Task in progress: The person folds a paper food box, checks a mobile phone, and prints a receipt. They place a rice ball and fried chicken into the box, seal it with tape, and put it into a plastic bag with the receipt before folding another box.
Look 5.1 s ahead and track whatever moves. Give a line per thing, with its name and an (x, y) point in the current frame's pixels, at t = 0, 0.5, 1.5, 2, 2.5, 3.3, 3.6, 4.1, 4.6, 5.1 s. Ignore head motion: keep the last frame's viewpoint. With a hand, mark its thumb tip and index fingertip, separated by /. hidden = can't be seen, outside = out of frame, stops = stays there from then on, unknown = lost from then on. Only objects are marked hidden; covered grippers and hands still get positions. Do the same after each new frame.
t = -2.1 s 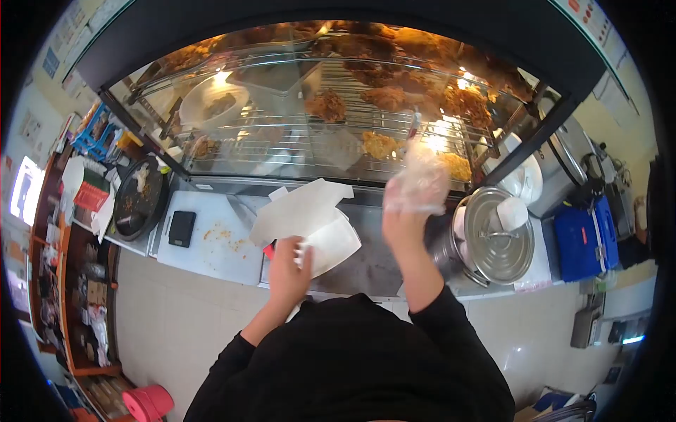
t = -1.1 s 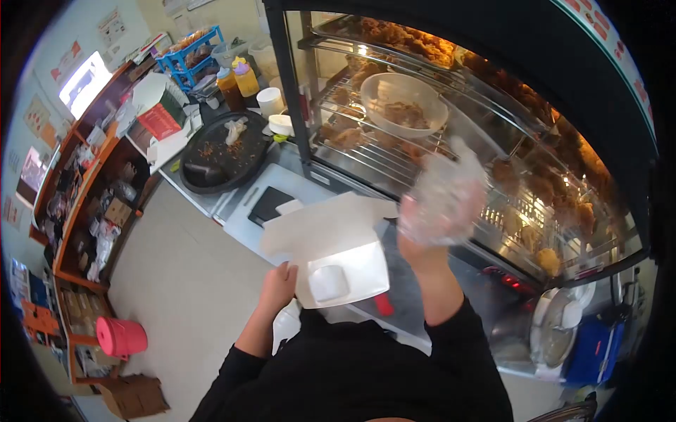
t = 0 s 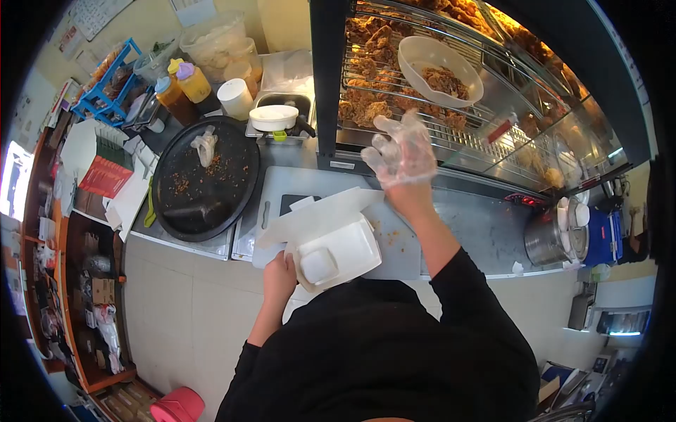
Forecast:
red and white paper food box: (328, 243) (342, 230) (346, 230) (347, 234) (346, 236) (247, 295) (182, 338) (118, 311) (75, 257) (89, 191)
wrapped white rice ball: (318, 264) (332, 252) (336, 250) (337, 253) (332, 256) (264, 309) (205, 347) (139, 322) (89, 267) (95, 200)
fried chicken piece: (372, 114) (375, 108) (369, 230) (365, 238) (364, 239) (274, 276) (202, 319) (132, 297) (84, 252) (92, 187)
sliding glass door with red handle: (533, 142) (533, 142) (533, 142) (533, 142) (533, 142) (494, 127) (449, 111) hidden hidden hidden
left hand: (290, 254)/(288, 257) (300, 242)/(298, 250) (305, 239)/(299, 245) (313, 244)/(308, 252) (310, 248)/(301, 252) (237, 329)/(243, 327) (189, 365)/(196, 363) (129, 338)/(136, 336) (83, 278)/(89, 279) (94, 214)/(95, 215)
right hand: (380, 148)/(390, 122) (383, 127)/(384, 110) (417, 204)/(423, 185) (380, 229)/(384, 236) (432, 201)/(435, 196) (456, 124)/(461, 114) (387, 108)/(403, 89) (122, 180)/(122, 164) (63, 249)/(60, 249) (71, 206)/(70, 202)

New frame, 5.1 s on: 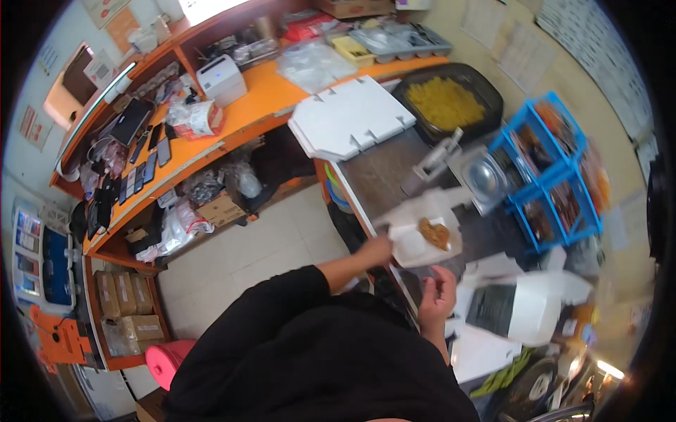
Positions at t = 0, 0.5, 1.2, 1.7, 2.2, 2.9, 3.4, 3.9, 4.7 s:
red and white paper food box: (425, 230) (437, 215) stops
printed paper receipt: hidden hidden (175, 124) (160, 105) (319, 82) (400, 112) (356, 99) (344, 105) (360, 146)
left hand: (390, 255)/(384, 250) (254, 129)/(259, 132) (171, 123)/(170, 118) (159, 104)/(160, 104) (294, 48)/(307, 54) (393, 58)/(406, 66) (370, 35)/(384, 36) (367, 42)/(372, 35) (350, 133)/(369, 111)
right hand: (430, 281)/(434, 268) (394, 179)/(400, 163) (298, 86)/(296, 78) (291, 87)/(290, 81) (306, 61)/(302, 66) (389, 116)/(373, 120) (338, 102)/(329, 107) (328, 107)/(319, 113) (366, 131)/(392, 126)

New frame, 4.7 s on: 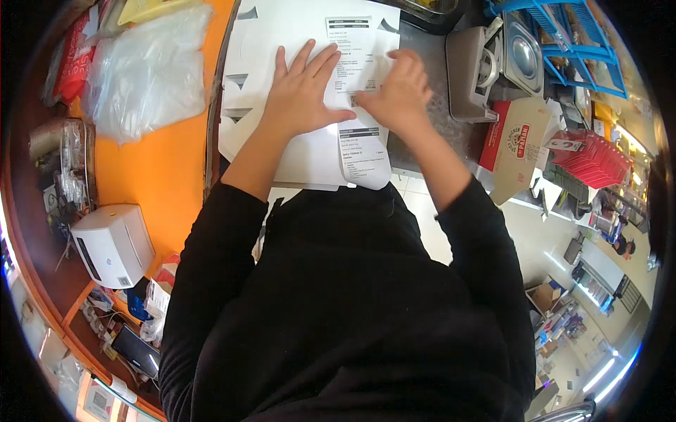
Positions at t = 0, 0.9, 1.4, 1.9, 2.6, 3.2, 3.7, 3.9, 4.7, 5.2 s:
red and white paper food box: (514, 142) (515, 145) (506, 170) (495, 173) (473, 155) (462, 165) (469, 173) stops
printed paper receipt: (358, 105) (350, 97) (352, 84) (381, 98) (375, 78) stops
left hand: (349, 114)/(337, 55) (352, 57)/(346, 22) (383, 45)/(367, 7) (431, 75)/(431, 44) (459, 155)/(446, 133) (452, 150)/(441, 137) (476, 168)/(487, 144) (478, 168)/(490, 143) (480, 172)/(487, 147) (481, 167)/(482, 151)
right hand: (366, 90)/(400, 56) (519, 168)/(523, 171) (519, 221)/(516, 212) (523, 208)/(532, 194) (497, 172)/(504, 161) (491, 171)/(490, 165) (483, 162)/(493, 146) (482, 159)/(496, 144) (484, 162)/(493, 149) (481, 162)/(485, 154)

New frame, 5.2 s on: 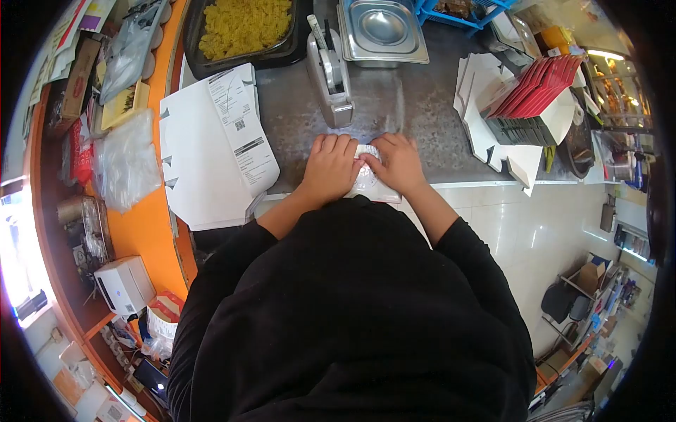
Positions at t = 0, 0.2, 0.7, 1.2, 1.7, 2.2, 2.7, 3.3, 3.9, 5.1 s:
clear plastic bag: (127, 160) (127, 160) (127, 160) (127, 160) (127, 160) (127, 160) (131, 165) (128, 162) (175, 181) (178, 173)
left hand: (363, 162)/(356, 146) (359, 161)/(354, 146) (355, 159)/(353, 144) (355, 160)/(354, 145) (355, 159)/(353, 144) (151, 178)/(143, 170) (123, 172)/(121, 170) (104, 171)/(105, 168) (168, 191)/(157, 181) (171, 197)/(173, 189)
right hand: (364, 157)/(373, 147) (364, 148)/(374, 147) (336, 110)/(341, 116) (374, 143)/(376, 140) (378, 155)/(383, 138) (272, 203)/(254, 208) (221, 205)/(210, 203) (211, 200)/(204, 197) (170, 178)/(173, 163) (169, 204)/(172, 193)

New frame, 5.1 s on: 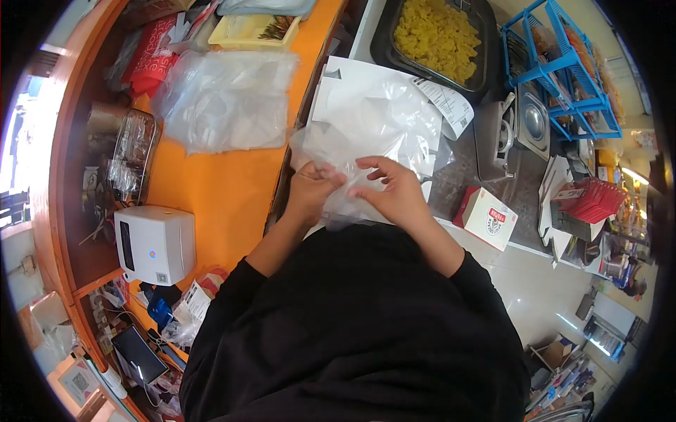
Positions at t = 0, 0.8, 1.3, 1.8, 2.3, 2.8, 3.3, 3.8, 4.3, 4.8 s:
red and white paper food box: (487, 217) (487, 217) hidden hidden hidden hidden hidden hidden (476, 212) (457, 152)
clear plastic bag: (364, 153) (327, 169) (281, 147) (276, 145) (276, 149) (277, 148) (274, 146) (352, 160) (375, 160) (377, 173)
clear disposable plastic glove: hidden outside outside outside outside outside outside (340, 164) hidden hidden
left hand: (341, 174)/(339, 165) (288, 172)/(288, 158) (262, 166)/(263, 159) (260, 167)/(261, 161) (260, 164)/(260, 159) (261, 166)/(260, 162) (260, 163)/(261, 164) (300, 152)/(306, 153) (344, 148)/(321, 130) (342, 150)/(340, 162)
right hand: (357, 185)/(361, 173) (337, 119)/(334, 113) outside outside (275, 4)/(284, 3) outside outside (365, 174)/(355, 168) (483, 245)/(494, 192) (462, 223)/(503, 126)

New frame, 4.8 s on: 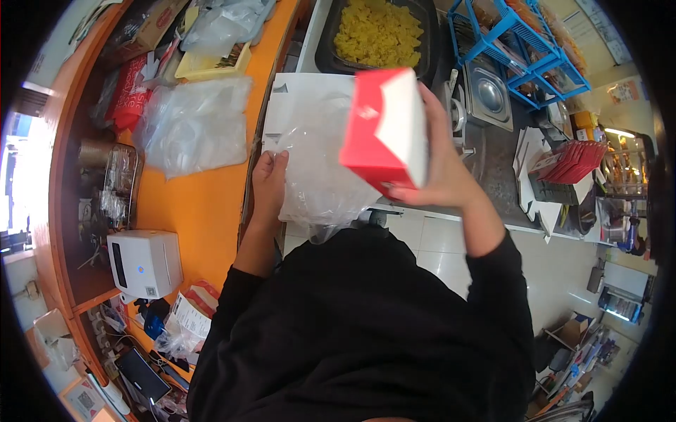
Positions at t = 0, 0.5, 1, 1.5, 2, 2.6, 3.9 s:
red and white paper food box: (384, 131) (292, 173) (287, 180) (297, 226) (330, 197) (365, 170) (343, 151)
printed paper receipt: (396, 97) (396, 97) (396, 97) (396, 97) (396, 97) (396, 97) (343, 173)
clear plastic bag: (322, 169) (305, 171) (308, 168) (314, 181) (332, 177) (329, 159) (303, 145)
left hand: (285, 153)/(285, 164) (236, 160)/(241, 139) (227, 141)/(231, 115) (311, 227)/(278, 132) (326, 155)/(325, 142) (315, 143)/(307, 127) (317, 145)/(314, 149)
right hand: (394, 196)/(417, 92) (324, 190)/(286, 155) (411, 162)/(412, 143) (285, 145)/(294, 121) (329, 176)/(336, 160) (358, 165)/(363, 135) (408, 157)/(408, 153)

